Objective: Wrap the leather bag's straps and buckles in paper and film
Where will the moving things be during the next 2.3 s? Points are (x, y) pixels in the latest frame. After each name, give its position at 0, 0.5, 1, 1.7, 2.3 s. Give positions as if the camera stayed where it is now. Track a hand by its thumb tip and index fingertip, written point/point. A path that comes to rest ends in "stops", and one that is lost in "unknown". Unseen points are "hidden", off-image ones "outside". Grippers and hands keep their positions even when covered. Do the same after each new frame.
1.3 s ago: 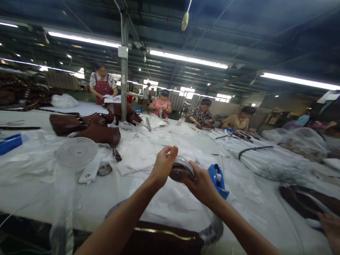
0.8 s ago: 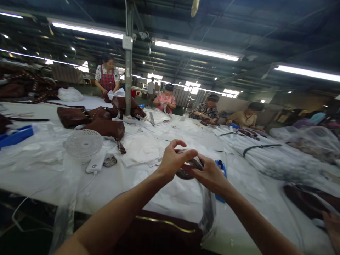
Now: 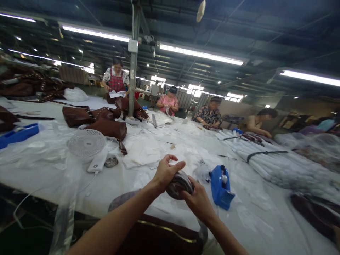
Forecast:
brown leather bag with film-wrapped strap: (162, 236) (156, 238) (144, 237) (144, 242) outside
left hand: (185, 162)/(179, 160) (179, 181)/(172, 176) (149, 189)/(141, 190) (153, 205)/(157, 203) (156, 206)/(147, 223)
right hand: (179, 187)/(179, 183) (167, 190)/(168, 189) (161, 190)/(165, 193) (158, 215)/(157, 210) (170, 218)/(170, 204)

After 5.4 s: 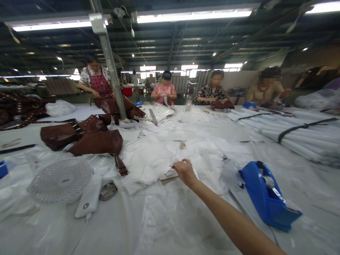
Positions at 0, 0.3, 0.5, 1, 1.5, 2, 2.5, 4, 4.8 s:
small brown and white paper strip: (176, 168) (185, 166) (201, 220) (186, 238) outside outside outside outside outside
right hand: (175, 165)/(173, 167) (187, 167)/(182, 159) (201, 229)/(197, 222) outside outside outside outside outside outside

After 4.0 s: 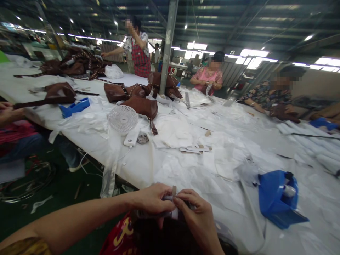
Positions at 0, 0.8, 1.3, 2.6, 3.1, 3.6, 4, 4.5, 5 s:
brown leather bag with film-wrapped strap: (173, 238) (176, 250) (166, 250) (185, 235) (204, 231) (209, 237) (194, 243) (177, 248) (175, 248)
small brown and white paper strip: (174, 200) (172, 224) (171, 206) (172, 198) (172, 202) (176, 204) (176, 202) (179, 205) (179, 204)
piece of clear tape: hidden hidden hidden hidden (296, 212) (295, 239) (305, 247) (187, 216) (182, 209)
left hand: (170, 208)/(176, 209) (167, 228)/(171, 229) (167, 214)/(170, 225) (175, 194)/(170, 198) (178, 197)/(173, 202) (183, 201)/(175, 202) (181, 196)/(174, 201) (184, 201)/(179, 201) (180, 208)/(183, 207)
right hand: (175, 197)/(174, 199) (183, 217)/(178, 220) (178, 211)/(176, 218) (314, 233)/(308, 229) (303, 209)/(299, 215) (306, 228)/(298, 232) (306, 243)/(297, 244) (189, 217)/(183, 220) (183, 211)/(179, 216)

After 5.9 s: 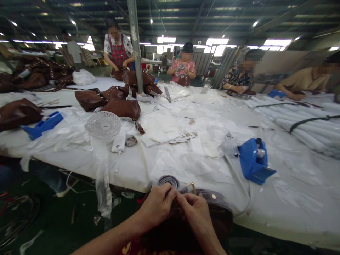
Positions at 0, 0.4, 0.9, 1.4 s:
left hand: (176, 189)/(175, 199) (175, 187)/(178, 194) (176, 189)/(177, 195) (173, 183)/(170, 188)
right hand: (175, 190)/(177, 204) (178, 195)/(175, 198) (179, 196)/(190, 196) (179, 204)/(183, 191)

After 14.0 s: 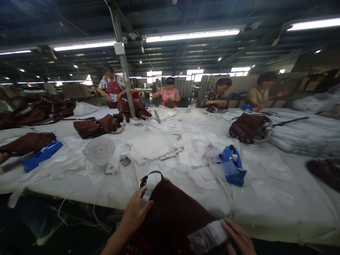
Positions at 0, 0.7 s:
brown leather bag with studded strap: (178, 218) (169, 218)
left hand: (151, 199)/(147, 188) (149, 213)/(143, 203)

